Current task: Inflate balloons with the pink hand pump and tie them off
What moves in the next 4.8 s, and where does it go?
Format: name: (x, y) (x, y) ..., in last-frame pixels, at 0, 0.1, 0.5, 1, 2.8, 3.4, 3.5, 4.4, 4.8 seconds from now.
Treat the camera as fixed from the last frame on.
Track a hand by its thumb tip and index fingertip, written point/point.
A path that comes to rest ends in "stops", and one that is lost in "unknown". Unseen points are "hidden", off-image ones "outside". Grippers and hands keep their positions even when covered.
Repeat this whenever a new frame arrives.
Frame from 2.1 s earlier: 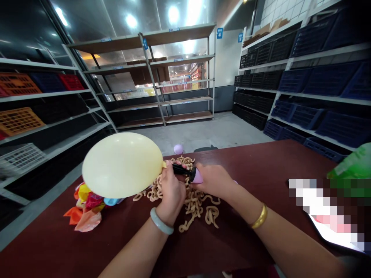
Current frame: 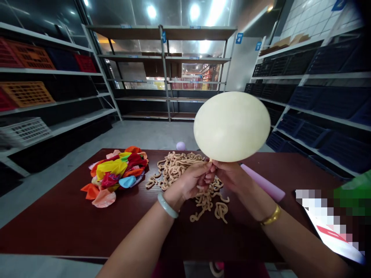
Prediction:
pale yellow balloon: (232, 127) (229, 123) (188, 118) (165, 122) (175, 127) (168, 124) (175, 130) (174, 116) (183, 119)
left hand: (213, 164)/(211, 172) (211, 161)/(211, 168) (196, 154)/(194, 160) (173, 144)/(173, 146) unknown

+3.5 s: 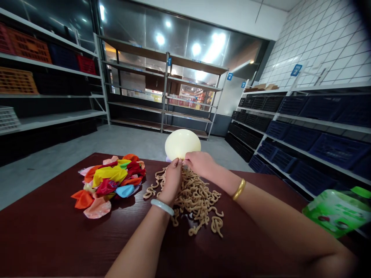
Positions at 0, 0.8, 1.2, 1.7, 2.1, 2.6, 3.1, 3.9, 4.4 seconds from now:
pale yellow balloon: (183, 144) (185, 132) (192, 136) (199, 141) (201, 146) (198, 147) (199, 141) (202, 147) (201, 145)
beige string tie: hidden (178, 161) (182, 163) (193, 166) (199, 179) (202, 177) (203, 174) (204, 173) (204, 177)
left hand: (185, 160)/(184, 163) (189, 161)/(186, 163) (189, 164)/(186, 164) (192, 162)/(191, 168) (203, 171)/(203, 172) (203, 172)/(205, 175) (202, 170)/(203, 173) (205, 172)/(207, 175) (206, 172)/(208, 173)
right hand: (185, 161)/(187, 165) (181, 160)/(177, 167) (186, 164)/(187, 165) (197, 170)/(196, 172) (206, 171)/(204, 173) (204, 172)/(203, 171) (208, 171)/(203, 173) (209, 170)/(208, 171) (206, 171)/(207, 171)

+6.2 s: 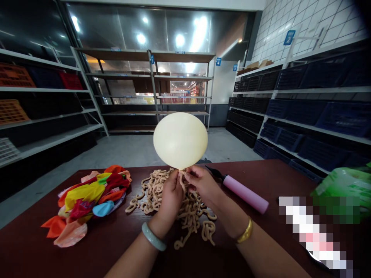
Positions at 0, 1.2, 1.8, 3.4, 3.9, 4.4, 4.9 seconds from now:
pale yellow balloon: (180, 141) (174, 153) (173, 149) hidden hidden hidden hidden
pink hand pump: (241, 190) (241, 190) (241, 190) (241, 190) (241, 190) (241, 190) (210, 165)
red Hello Kitty balloon: hidden hidden hidden (103, 183) (156, 158) (174, 171) (151, 165)
beige string tie: (182, 181) (201, 186) hidden hidden hidden hidden hidden
right hand: (183, 175)/(188, 176) (194, 166)/(196, 166) (185, 176)/(186, 175) (112, 174)/(111, 176) (155, 158)/(160, 159) (203, 170)/(205, 164) (207, 173)/(212, 165)

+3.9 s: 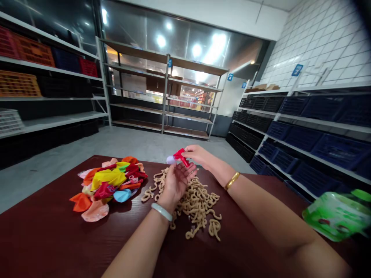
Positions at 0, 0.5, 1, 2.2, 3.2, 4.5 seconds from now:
pink hand pump: (247, 196) (247, 196) (225, 170) (225, 183) (230, 186) (223, 185)
red Hello Kitty balloon: (181, 156) (193, 170) (171, 161) (188, 169) (191, 169) (174, 155)
left hand: (180, 163)/(186, 163) (193, 167)/(195, 168) (171, 160)/(174, 158) (197, 167)/(196, 167) (199, 166)/(200, 171) (190, 164)/(191, 169)
right hand: (181, 156)/(184, 158) (215, 174)/(216, 170) (217, 177)/(221, 171) (207, 190)/(212, 183) (205, 197)/(206, 186) (203, 193)/(206, 186)

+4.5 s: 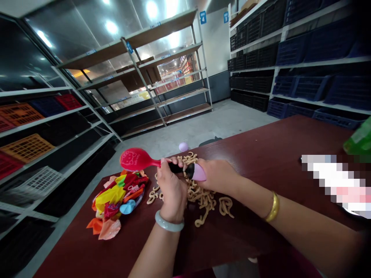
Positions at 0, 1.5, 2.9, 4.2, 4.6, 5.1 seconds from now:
red Hello Kitty balloon: (136, 159) (113, 171) (130, 170) (68, 175) (126, 157) (66, 177)
left hand: (165, 158)/(169, 162) (149, 161)/(149, 166) (168, 158)/(171, 163) (133, 159)/(132, 164) (169, 158)/(171, 164) (135, 160)/(136, 164)

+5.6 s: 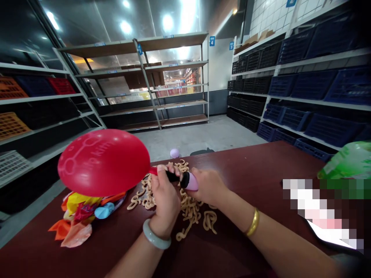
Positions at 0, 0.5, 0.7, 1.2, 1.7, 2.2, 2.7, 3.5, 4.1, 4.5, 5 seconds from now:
pink hand pump: (191, 181) (194, 177) (197, 175) (193, 180) (195, 179) (193, 178) (196, 177) (197, 176) (193, 180) (198, 175) (193, 180)
red Hello Kitty balloon: (104, 163) (45, 174) (57, 189) (89, 174) (70, 187) (93, 177) (89, 184) (70, 184) (98, 182) (60, 179) (104, 176)
left hand: (161, 164)/(165, 171) (123, 160)/(126, 165) (128, 161)/(132, 167) (159, 163)/(164, 169) (136, 161)/(139, 166) (155, 160)/(157, 166) (149, 163)/(149, 167) (131, 160)/(133, 166) (157, 162)/(162, 168) (127, 161)/(130, 165) (166, 164)/(171, 171)
right hand: (188, 188)/(194, 177) (190, 186)/(195, 172) (193, 184)/(198, 172) (187, 187)/(194, 175) (191, 186)/(197, 175) (188, 186)/(195, 174) (193, 185)/(199, 173) (193, 184)/(199, 173) (188, 187)/(194, 175) (195, 183)/(200, 171) (188, 188)/(194, 176)

